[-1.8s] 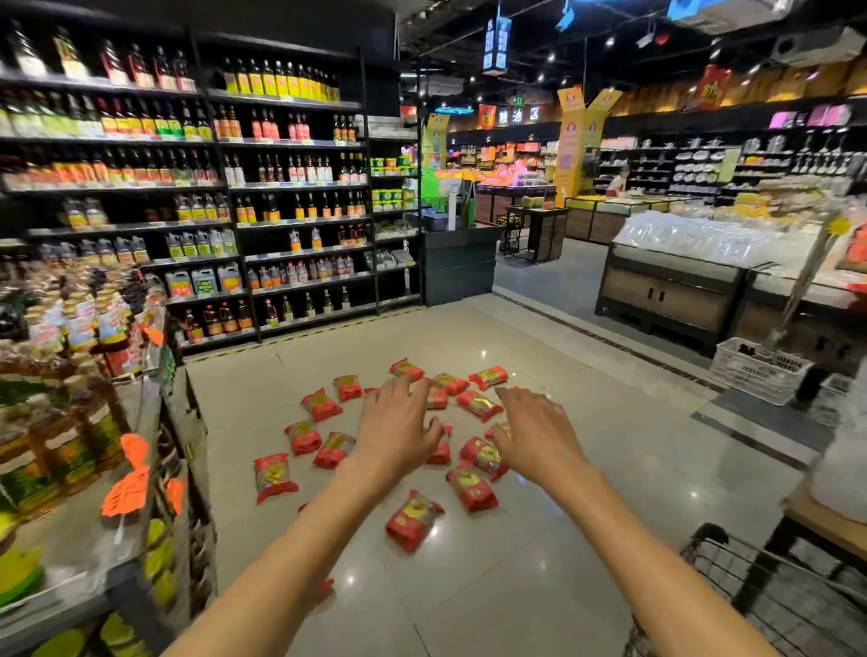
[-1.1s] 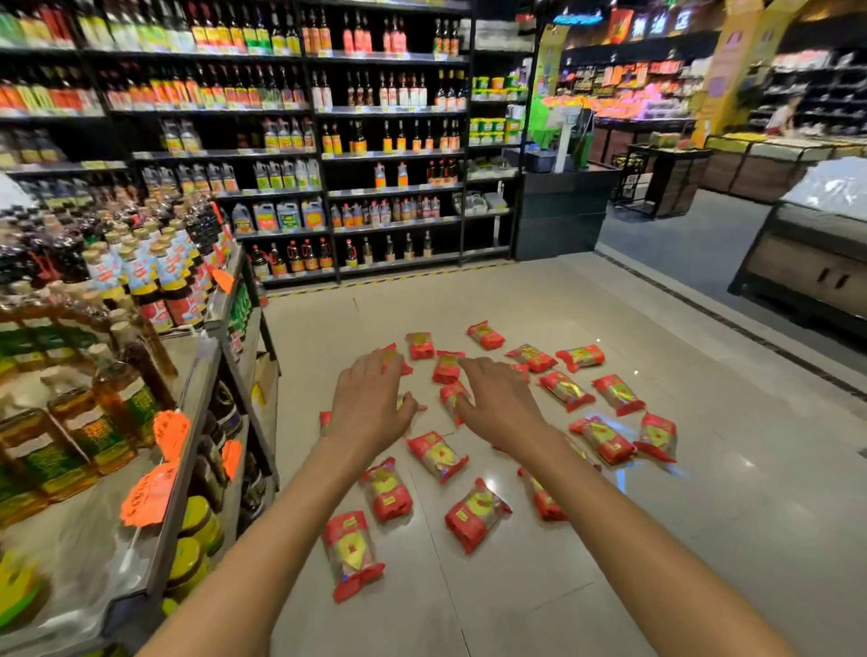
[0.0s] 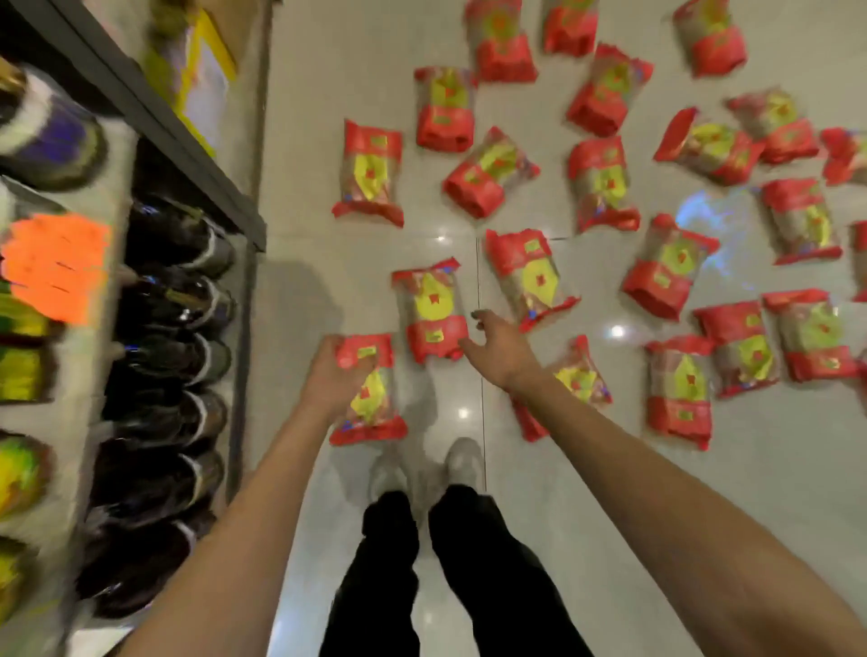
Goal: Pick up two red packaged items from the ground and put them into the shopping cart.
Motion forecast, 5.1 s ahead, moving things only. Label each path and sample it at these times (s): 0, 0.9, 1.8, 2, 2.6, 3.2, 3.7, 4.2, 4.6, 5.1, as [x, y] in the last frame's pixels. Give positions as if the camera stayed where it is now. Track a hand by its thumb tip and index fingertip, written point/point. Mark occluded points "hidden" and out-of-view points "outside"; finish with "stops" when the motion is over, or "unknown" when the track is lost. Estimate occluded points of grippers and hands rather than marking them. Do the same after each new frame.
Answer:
red pack of paper cups: [367, 389] [364, 387] hidden hidden hidden hidden hidden hidden outside outside
red pack of paper cups: [431, 312] [430, 313] hidden hidden hidden hidden hidden hidden outside outside
left hand: [370, 371]/[348, 353] [364, 384]/[356, 381] unknown
right hand: [462, 342]/[474, 324] [429, 331]/[446, 327] unknown

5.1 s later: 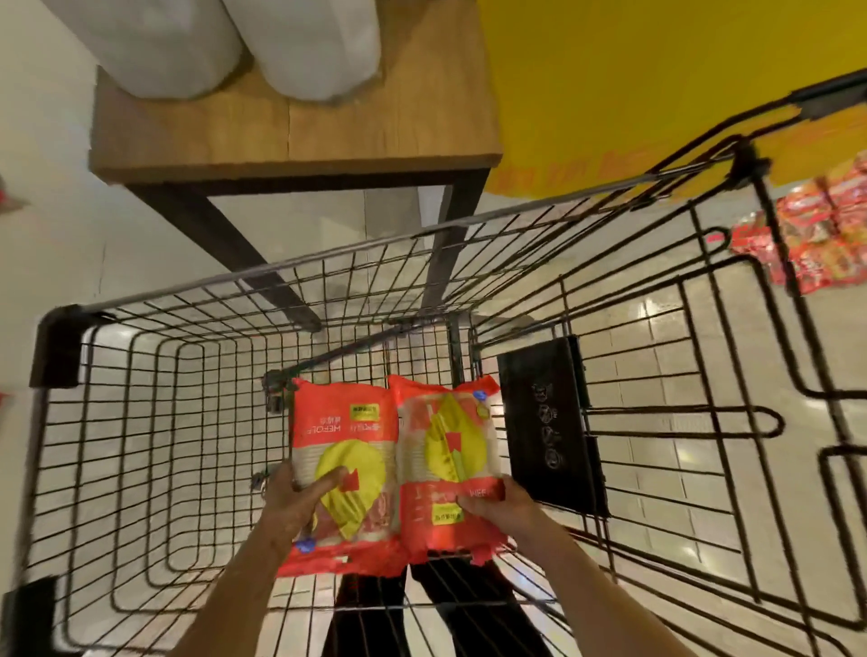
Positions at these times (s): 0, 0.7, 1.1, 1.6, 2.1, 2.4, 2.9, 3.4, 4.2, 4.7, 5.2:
red pack of paper cups: [448, 466] [445, 462] [428, 464] stops
left hand: [346, 482]/[332, 469] [362, 482]/[341, 477] [351, 478]/[303, 439] outside unknown
right hand: [449, 505]/[474, 492] [462, 494]/[467, 485] [437, 464]/[449, 430] outside unknown

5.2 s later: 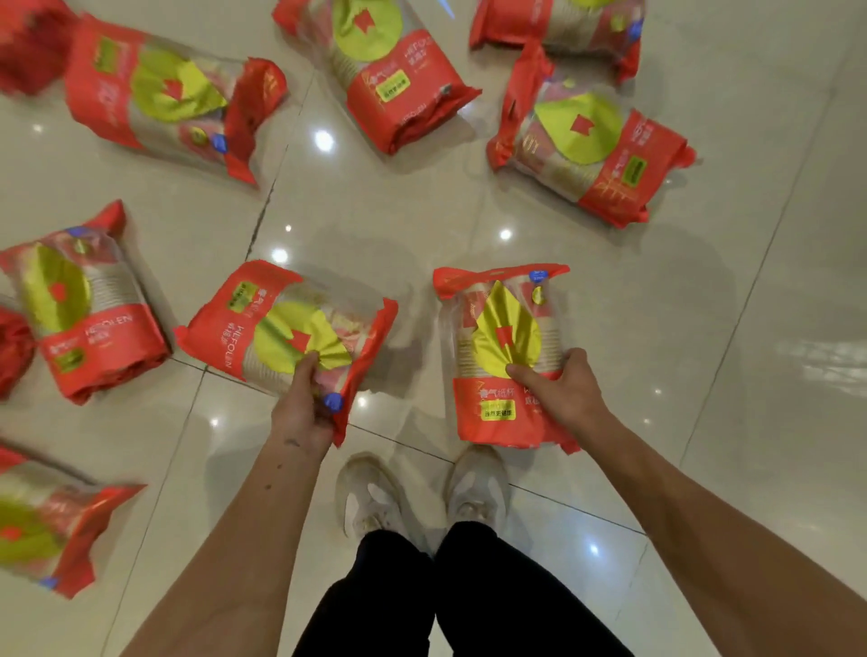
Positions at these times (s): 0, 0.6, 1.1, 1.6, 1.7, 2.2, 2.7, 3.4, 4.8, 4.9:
red pack of paper cups: [290, 343] hidden hidden hidden hidden hidden hidden hidden outside outside
red pack of paper cups: [505, 356] hidden hidden hidden hidden hidden hidden hidden outside outside

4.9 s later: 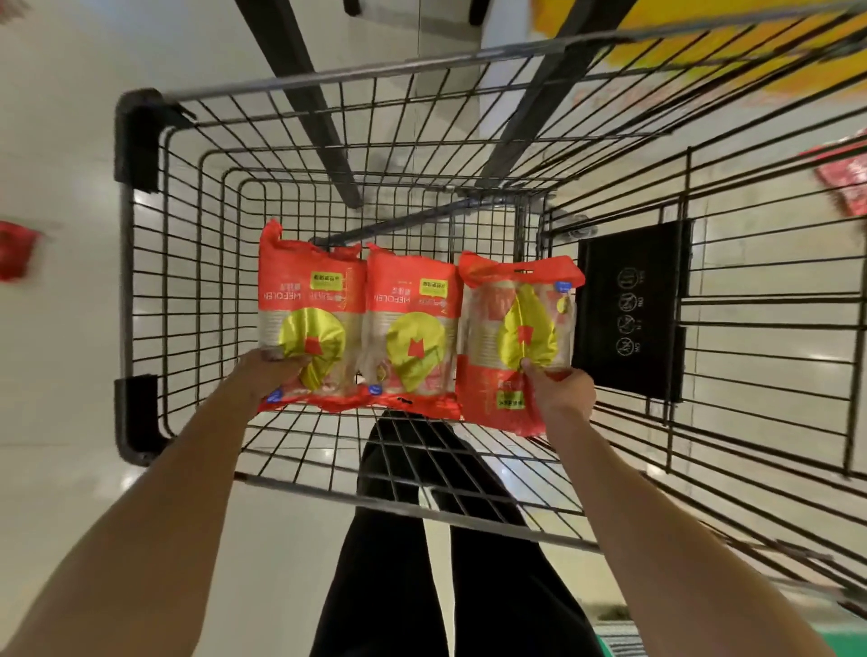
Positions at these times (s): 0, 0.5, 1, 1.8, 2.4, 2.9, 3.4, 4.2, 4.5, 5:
red pack of paper cups: [516, 343] [561, 376] stops
left hand: [309, 370]/[297, 362] [341, 333]/[296, 276] unknown
right hand: [522, 361]/[546, 379] [503, 317]/[515, 273] outside unknown

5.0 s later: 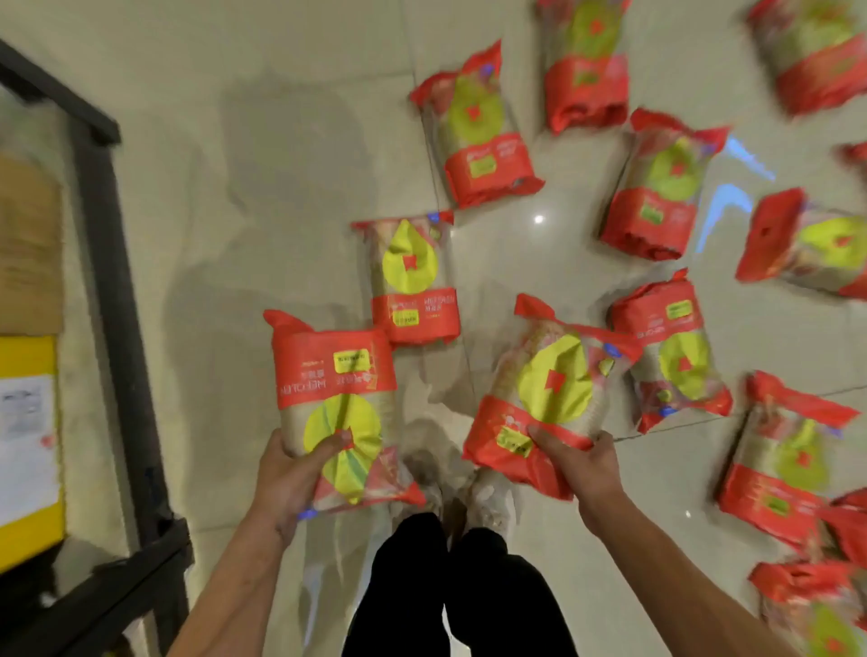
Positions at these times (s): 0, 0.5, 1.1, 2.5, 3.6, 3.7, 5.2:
red pack of paper cups: [340, 417] hidden hidden hidden hidden hidden outside

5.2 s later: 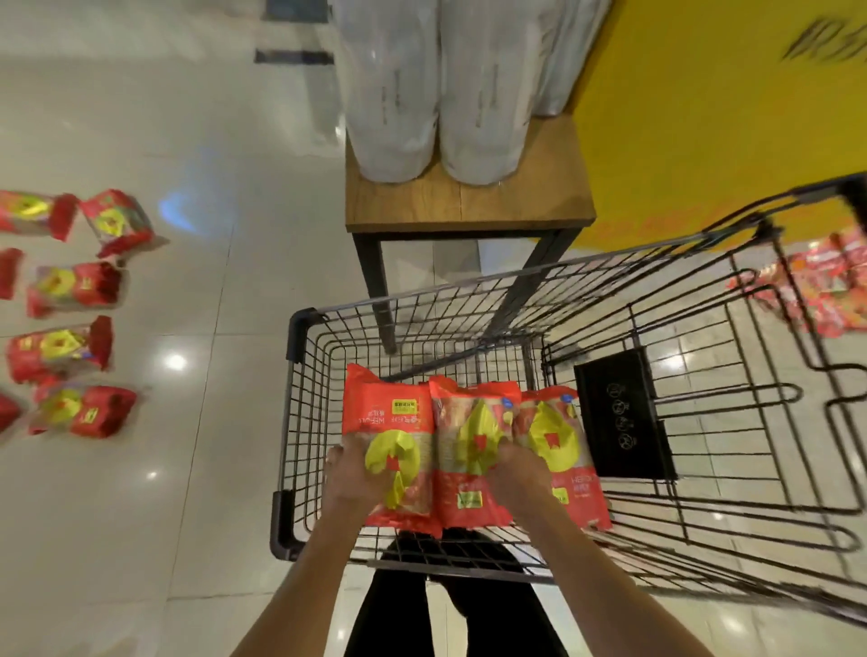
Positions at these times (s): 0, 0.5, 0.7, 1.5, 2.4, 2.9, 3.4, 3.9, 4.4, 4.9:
left hand: [396, 470]/[362, 440] [279, 462]/[233, 404] outside unknown
right hand: [498, 470]/[500, 461] [372, 462]/[349, 421] [163, 584]/[121, 522] unknown

